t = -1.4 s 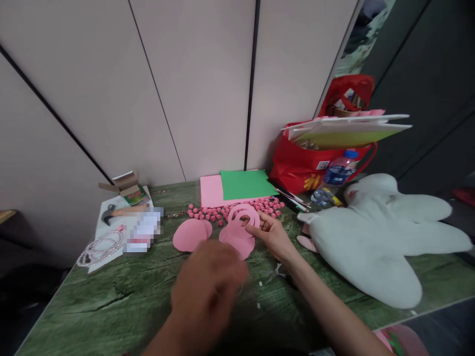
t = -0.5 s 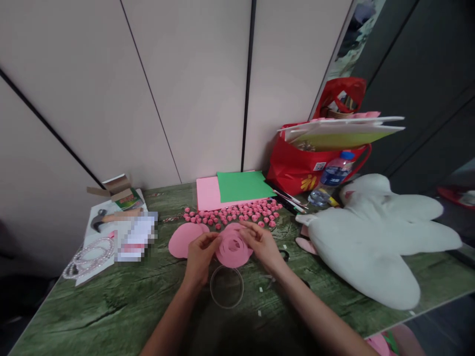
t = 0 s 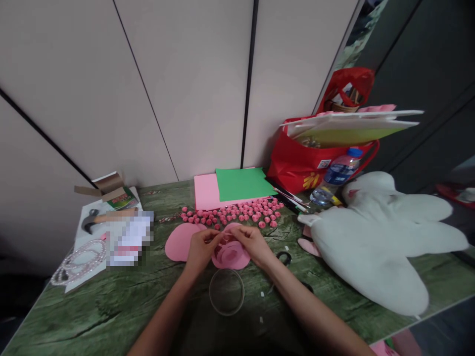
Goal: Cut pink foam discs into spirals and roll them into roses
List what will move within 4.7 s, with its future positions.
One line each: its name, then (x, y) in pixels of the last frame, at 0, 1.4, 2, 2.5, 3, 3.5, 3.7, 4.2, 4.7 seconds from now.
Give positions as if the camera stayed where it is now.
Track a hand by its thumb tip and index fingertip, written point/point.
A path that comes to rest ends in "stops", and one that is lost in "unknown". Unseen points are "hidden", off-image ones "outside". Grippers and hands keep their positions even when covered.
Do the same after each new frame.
pink foam spiral: (230, 250) (220, 263) stops
left hand: (226, 235)/(227, 238) (217, 231)/(216, 235) (216, 235)/(216, 240) (219, 235)/(218, 241) stops
right hand: (232, 231)/(228, 236) (221, 231)/(218, 229) (223, 235)/(218, 227) (221, 233)/(219, 227) stops

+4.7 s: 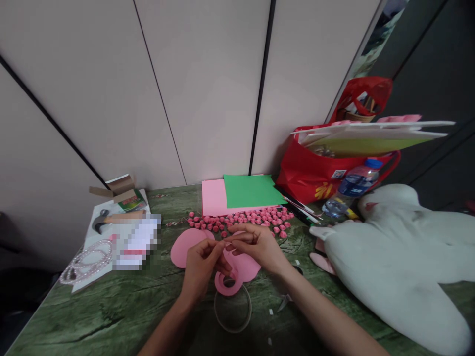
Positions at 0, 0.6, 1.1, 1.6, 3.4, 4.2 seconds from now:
pink foam spiral: (229, 276) (228, 276) (228, 276) (228, 276) (223, 258) (234, 275)
right hand: (231, 243)/(228, 231) (230, 249)/(227, 233) (229, 247)/(228, 233) (231, 245)/(230, 231) (226, 258)/(230, 252) (230, 246)/(228, 241)

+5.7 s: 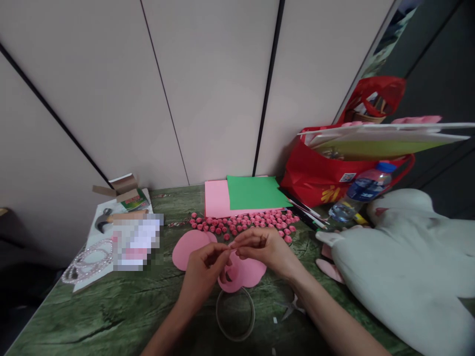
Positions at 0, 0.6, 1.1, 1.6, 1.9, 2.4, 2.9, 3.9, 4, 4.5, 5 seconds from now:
pink foam spiral: (231, 271) (236, 279) (236, 283) (244, 284) (242, 281) (244, 285) (242, 276) (247, 276) (247, 278) (246, 274) (243, 271)

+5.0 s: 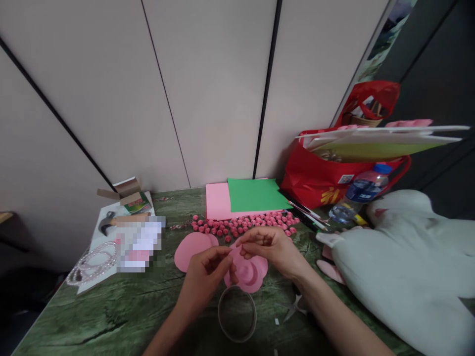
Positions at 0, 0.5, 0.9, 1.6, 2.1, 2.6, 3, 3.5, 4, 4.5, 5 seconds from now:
pink foam spiral: (244, 270) (249, 280) (246, 279) (248, 276) (249, 278) (247, 281) (245, 268) (242, 271) (241, 264) (245, 268) (245, 271)
right hand: (244, 249)/(241, 244) (244, 249)/(245, 245) (247, 246)/(241, 240) (244, 247)/(241, 242) (244, 248)/(238, 242) (242, 252)/(238, 245) (243, 249)/(238, 241) (241, 250)/(240, 244) (241, 249)/(241, 241) (241, 254)/(238, 247) (234, 258)/(232, 244)

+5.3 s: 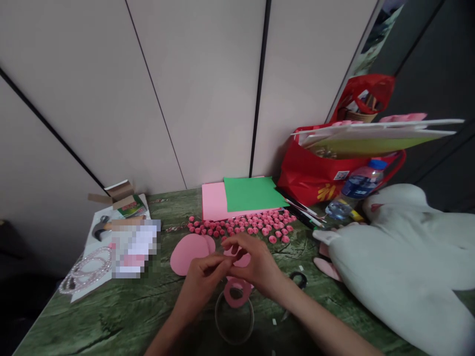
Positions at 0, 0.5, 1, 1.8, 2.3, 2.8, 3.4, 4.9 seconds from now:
pink foam spiral: (237, 283) (241, 281) (242, 275) (237, 265) (242, 272) (244, 270) (239, 271) (239, 273)
left hand: (234, 260)/(242, 263) (224, 256)/(225, 248) (226, 262)/(218, 237) (214, 254)/(211, 240) unknown
right hand: (225, 267)/(222, 249) (221, 277)/(222, 242) (232, 271)/(224, 258) (229, 262)/(219, 256) (237, 258)/(235, 256) (241, 255)/(236, 245) (236, 257)/(232, 255) (234, 262)/(229, 261)

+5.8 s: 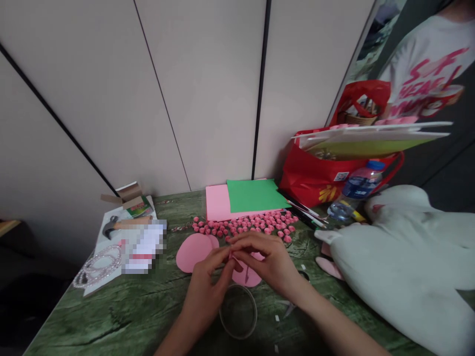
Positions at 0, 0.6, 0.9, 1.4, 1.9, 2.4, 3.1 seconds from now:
pink foam spiral: (240, 265) (237, 256) (238, 259) (237, 262) (236, 256) (237, 265) (232, 258)
left hand: (236, 259)/(246, 256) (236, 257)/(245, 251) (235, 257)/(244, 255) (237, 261)/(246, 253) (233, 256)/(240, 244) (237, 258)/(245, 246) (239, 260)/(248, 248)
right hand: (236, 254)/(230, 252) (238, 248)/(233, 248) (237, 247)/(230, 245) (236, 254)/(230, 254) (239, 243)/(233, 242) (234, 251)/(234, 251) (236, 254)/(227, 250)

